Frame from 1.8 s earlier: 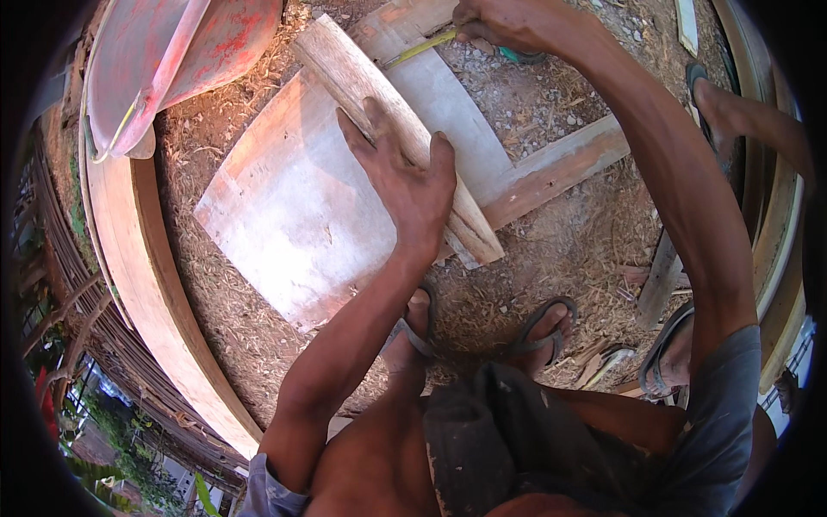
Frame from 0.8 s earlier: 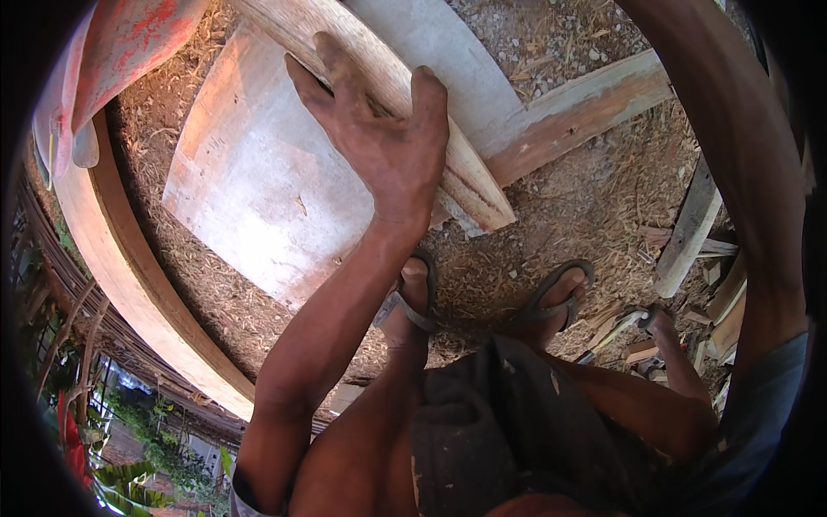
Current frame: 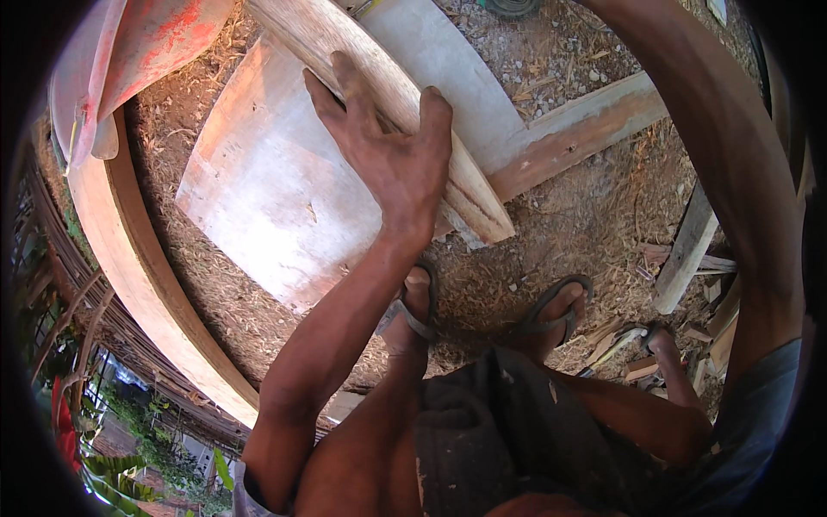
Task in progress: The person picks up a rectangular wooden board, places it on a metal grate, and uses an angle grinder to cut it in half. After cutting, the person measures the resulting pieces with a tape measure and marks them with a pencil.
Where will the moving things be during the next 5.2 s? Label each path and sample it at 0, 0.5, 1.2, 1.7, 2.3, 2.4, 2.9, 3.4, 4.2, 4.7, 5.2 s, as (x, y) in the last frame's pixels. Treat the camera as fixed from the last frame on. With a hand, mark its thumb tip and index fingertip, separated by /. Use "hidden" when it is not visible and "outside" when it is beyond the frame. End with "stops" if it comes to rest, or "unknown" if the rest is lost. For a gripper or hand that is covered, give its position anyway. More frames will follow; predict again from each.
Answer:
green tape measure: (512, 6) outside (625, 92) (604, 137) (594, 160) (592, 159) (586, 156) (580, 144) (588, 147) stops
left hand: (435, 99)/(335, 54) (435, 101)/(335, 57) (429, 95)/(330, 60) (430, 88)/(330, 57) (408, 82)/(320, 54) (408, 83)/(321, 51) (412, 76)/(320, 49) (437, 85)/(333, 48) (435, 90)/(336, 55) stops
right hand: (641, 334)/(646, 327) outside (561, 56)/(571, 50) (556, 91)/(564, 81) (574, 112)/(580, 90) (571, 111)/(575, 87) (568, 114)/(567, 83) (558, 105)/(555, 80) (547, 93)/(551, 86) (550, 106)/(550, 87) (550, 95)/(548, 89)

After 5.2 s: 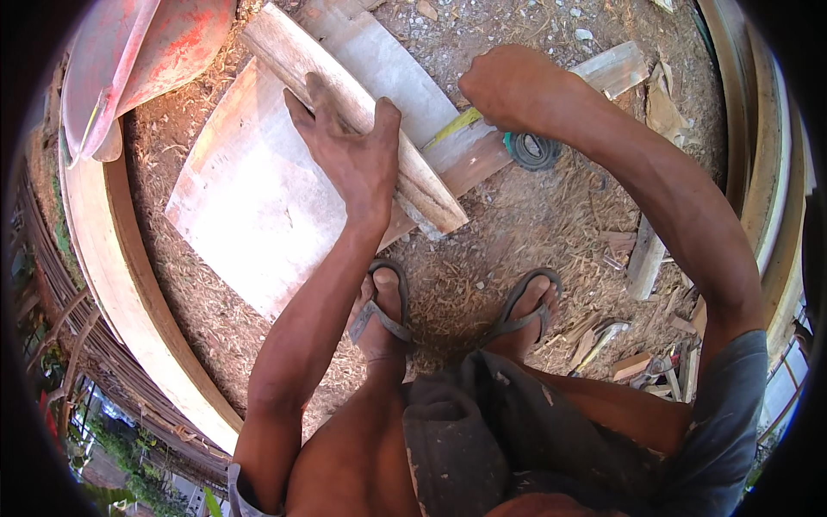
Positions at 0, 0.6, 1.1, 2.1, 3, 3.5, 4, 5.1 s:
green tape measure: (532, 149) (530, 149) (535, 151) (614, 180) (565, 117) (533, 122) (530, 132) (522, 138)
left hand: (389, 106)/(312, 79) (386, 105)/(311, 79) (392, 106)/(312, 77) (510, 120)/(500, 114) (404, 118)/(357, 83) stops
right hand: (494, 101)/(493, 97) (493, 102)/(492, 100) (504, 117)/(514, 106) (584, 138)/(592, 127) (530, 94)/(537, 73) (500, 106)/(502, 85) (497, 110)/(504, 88) (494, 102)/(489, 95)

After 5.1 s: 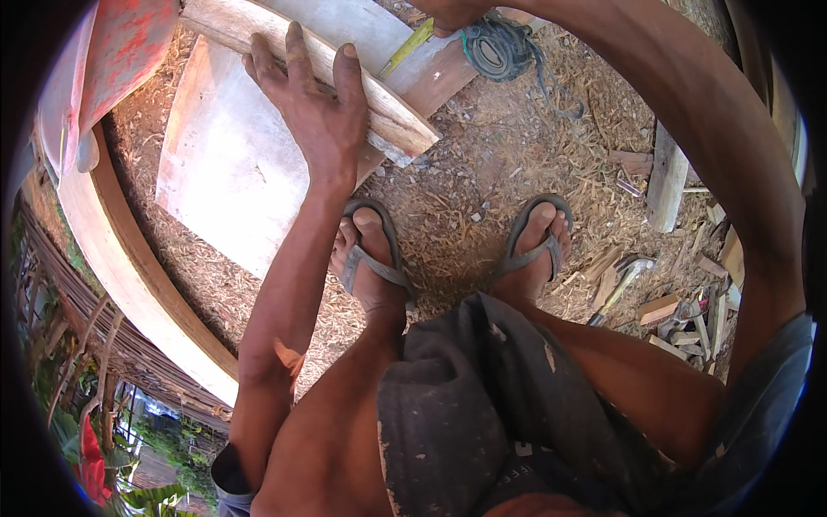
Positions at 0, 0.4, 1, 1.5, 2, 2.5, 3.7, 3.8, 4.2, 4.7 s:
green tape measure: (496, 49) (498, 53) (498, 55) (496, 55) (495, 55) (486, 52) (533, 60) (547, 54) (508, 32) (459, 41)
right hand: (455, 14)/(450, 10) (453, 15)/(454, 15) (451, 13)/(454, 16) (453, 17)/(449, 18) (455, 19)/(437, 19) (460, 10)/(444, 16) (493, 26)/(504, 26) (493, 24)/(503, 24) (472, 21)/(475, 14) outside

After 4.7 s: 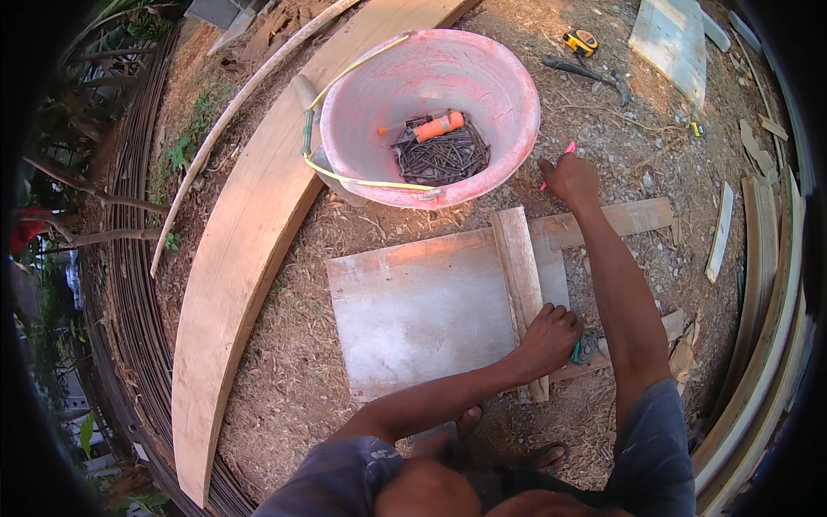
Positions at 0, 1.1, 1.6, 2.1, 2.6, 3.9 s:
green tape measure: (581, 348) (525, 383) (446, 356) (452, 315) (452, 310) (463, 306)
pink pencil: (562, 160) (537, 375) (424, 361) (420, 321) (407, 323) (440, 373)
left hand: (566, 345)/(570, 333) (508, 366)/(507, 365) (383, 360)/(379, 363) (397, 347)/(399, 339) (400, 347)/(429, 322) (405, 347)/(426, 312)
right hand: (545, 167)/(561, 177) (518, 392)/(533, 352) (452, 368)/(447, 348) (462, 323)/(453, 298) (458, 316)/(455, 305) (433, 351)/(435, 341)

